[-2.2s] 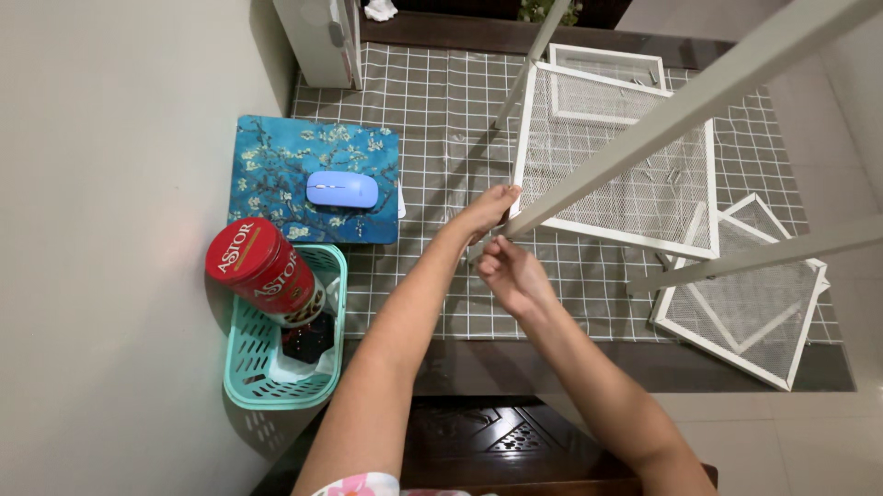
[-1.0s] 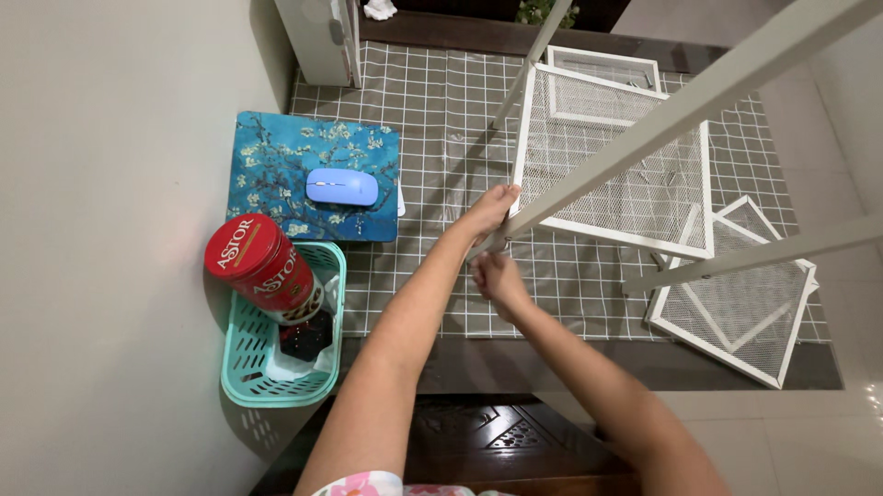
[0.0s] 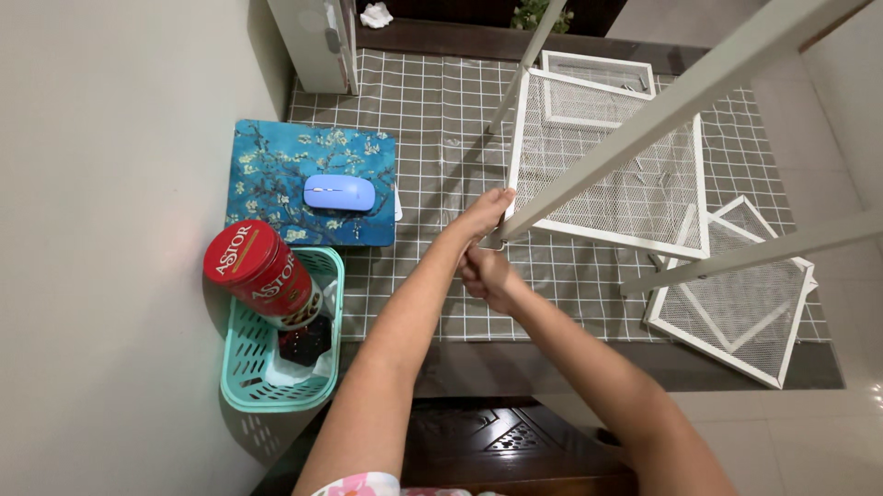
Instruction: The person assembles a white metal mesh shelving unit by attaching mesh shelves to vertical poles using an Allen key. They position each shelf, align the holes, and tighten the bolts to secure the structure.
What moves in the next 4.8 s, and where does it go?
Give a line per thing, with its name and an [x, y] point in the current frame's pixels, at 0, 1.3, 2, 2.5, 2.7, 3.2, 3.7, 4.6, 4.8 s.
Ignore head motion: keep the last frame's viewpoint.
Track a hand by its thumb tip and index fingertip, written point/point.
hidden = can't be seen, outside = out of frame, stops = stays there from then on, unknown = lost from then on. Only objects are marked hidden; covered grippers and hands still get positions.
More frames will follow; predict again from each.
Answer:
metal Allen key: [486, 247] [517, 248] [509, 242] [491, 251] [486, 247] [502, 244] [517, 248] [508, 241] [484, 275]
right hand: [471, 248]/[469, 266] [529, 250]/[525, 264] [515, 239]/[515, 256] [485, 258]/[476, 271] [469, 247]/[465, 262] [508, 240]/[506, 257] [529, 248]/[527, 266] [506, 249]/[513, 265] [504, 268]/[508, 280]

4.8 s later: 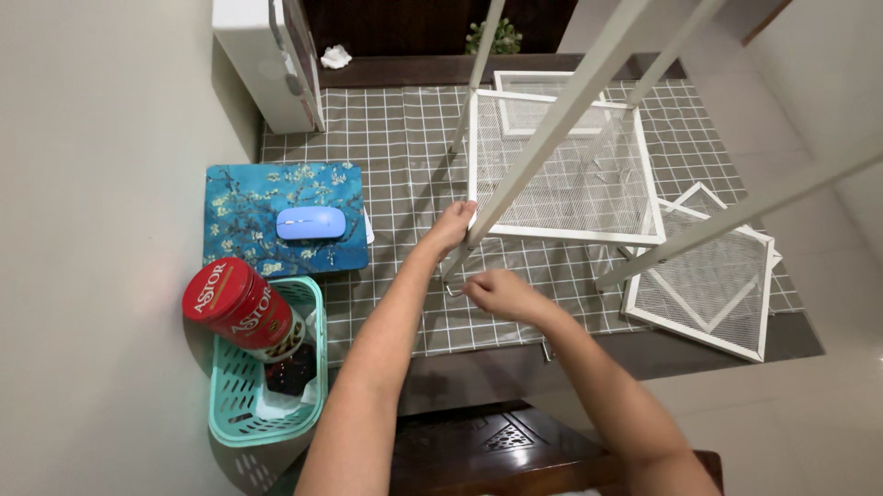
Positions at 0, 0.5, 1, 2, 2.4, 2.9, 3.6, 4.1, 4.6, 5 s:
white metal shelving frame with poles: [559, 163] [576, 170] [630, 185] [758, 185] [604, 167] stops
white square mesh shelf: [701, 280] [701, 280] [701, 280] [701, 280] [713, 276] [716, 259] outside outside outside outside
metal Allen key: [455, 291] hidden hidden hidden [774, 258] [777, 281] hidden hidden hidden hidden
left hand: [472, 203]/[476, 209] [462, 156]/[476, 154] [565, 172]/[554, 156] outside [666, 272]/[643, 258] [650, 259]/[626, 256] [881, 200]/[815, 162] outside outside outside
right hand: [473, 282]/[479, 292] [870, 197]/[833, 191] [850, 186]/[822, 175] [746, 199]/[738, 192] [757, 266]/[759, 263] [769, 276]/[755, 283] outside outside outside outside

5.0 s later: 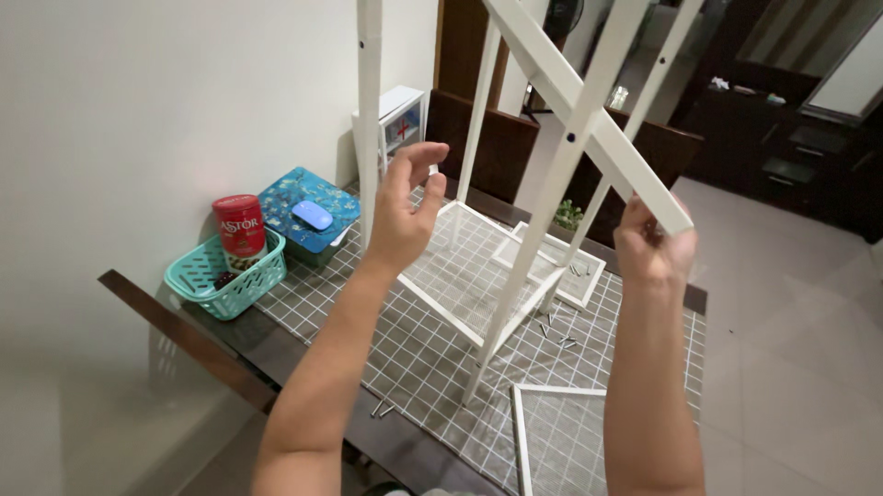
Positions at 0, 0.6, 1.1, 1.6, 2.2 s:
white square mesh shelf: [579, 110] [491, 90] [515, 119] [511, 127] [498, 81]
left hand: [439, 175]/[440, 150] [514, 72]/[461, 82] [457, 102]/[450, 100] [423, 101]/[443, 102] [396, 60]/[422, 60]
right hand: [671, 194]/[663, 197] [597, 117]/[589, 121] [567, 201]/[561, 212] [625, 157]/[595, 160] [618, 127]/[610, 126]

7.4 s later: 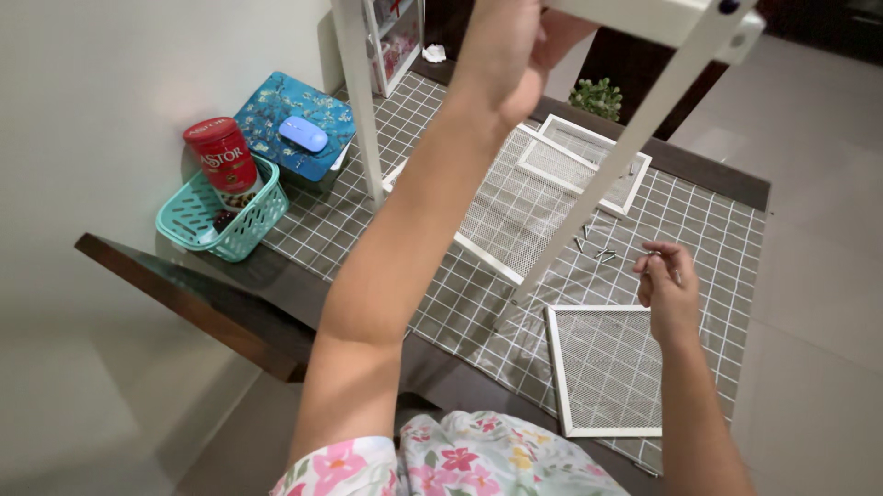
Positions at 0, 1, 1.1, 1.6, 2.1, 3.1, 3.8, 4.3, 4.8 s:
white metal shelving frame with poles: [504, 207] [504, 207] [504, 207] [504, 207] [487, 185] [485, 180] [487, 175] [469, 167] [469, 167]
white square mesh shelf: hidden [565, 28] [562, 18] outside outside outside outside outside outside
metal Allen key: [651, 255] [710, 235] [707, 226] [719, 194] [688, 206] [637, 171] [632, 193] [688, 249] [611, 198]
small metal bolt: [643, 254] [701, 241] [698, 233] [705, 156] [671, 145] hidden hidden hidden [654, 92]
right hand: [653, 258]/[646, 247] [712, 235]/[707, 221] [709, 230]/[706, 213] [707, 162]/[704, 148] [701, 140]/[659, 110] [654, 113]/[629, 114] [652, 121]/[664, 88] [746, 147]/[721, 137] [651, 80]/[658, 44]

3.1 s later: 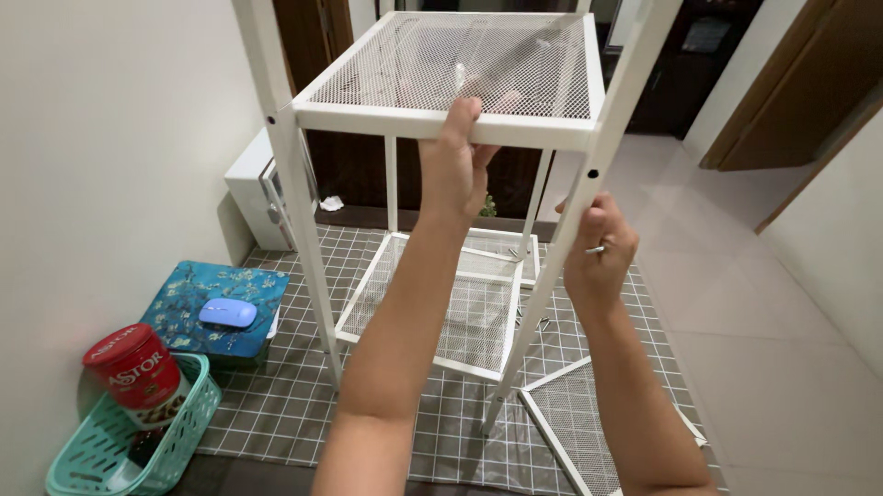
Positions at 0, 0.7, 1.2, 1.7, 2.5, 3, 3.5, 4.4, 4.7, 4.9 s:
white metal shelving frame with poles: [462, 296] [463, 291] [442, 291] stops
white square mesh shelf: [462, 72] [456, 85] [450, 84] [433, 80] stops
metal Allen key: [597, 249] [603, 266] [677, 291] [610, 276] [598, 252] [592, 255] [592, 255] [584, 249] [568, 244] [568, 231]
small metal bolt: hidden hidden hidden [602, 199] [590, 174] [585, 175] stops
left hand: [471, 102]/[472, 114] [473, 106]/[477, 113] [468, 105]/[472, 112] [460, 106]/[460, 108] [457, 99]/[443, 95] [458, 98]/[452, 99] [470, 102]/[467, 103] [474, 101]/[473, 103] stops
right hand: [597, 209]/[565, 212] [597, 215]/[583, 190] [677, 216]/[649, 212] [593, 192]/[591, 172] [588, 176]/[605, 192] [595, 178]/[596, 183] [595, 175]/[597, 185] [594, 172]/[596, 180] [581, 175]/[599, 180] [567, 170]/[597, 181]

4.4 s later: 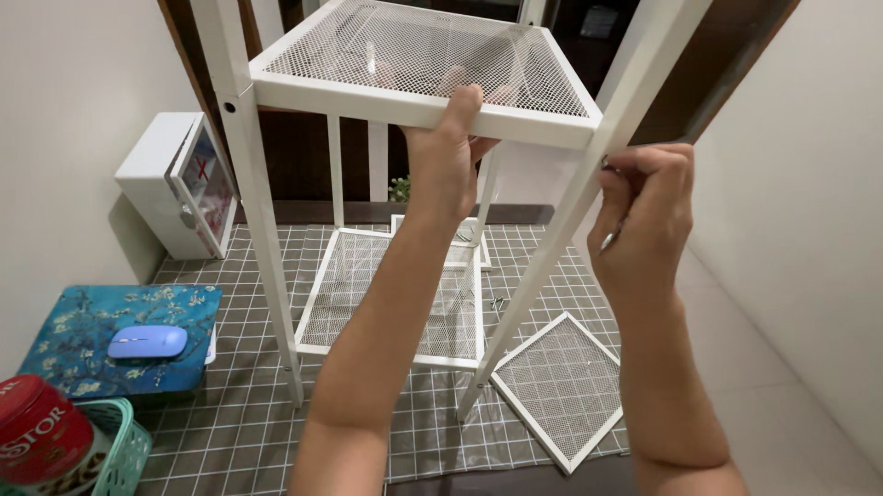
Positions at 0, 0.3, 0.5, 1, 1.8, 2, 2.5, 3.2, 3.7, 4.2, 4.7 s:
metal Allen key: [610, 238] [590, 235] [590, 222] [599, 218] [589, 217] [594, 217] [583, 221] [584, 210] [588, 225] [589, 224] [584, 220]
right hand: [615, 161]/[621, 169] [599, 165]/[623, 170] [587, 160]/[618, 170] [589, 169]/[635, 182] [589, 161]/[624, 169] [581, 166]/[626, 174] [571, 165]/[617, 175] [583, 160]/[621, 179] [592, 163]/[626, 181] [589, 170]/[629, 188] [587, 157]/[621, 182]

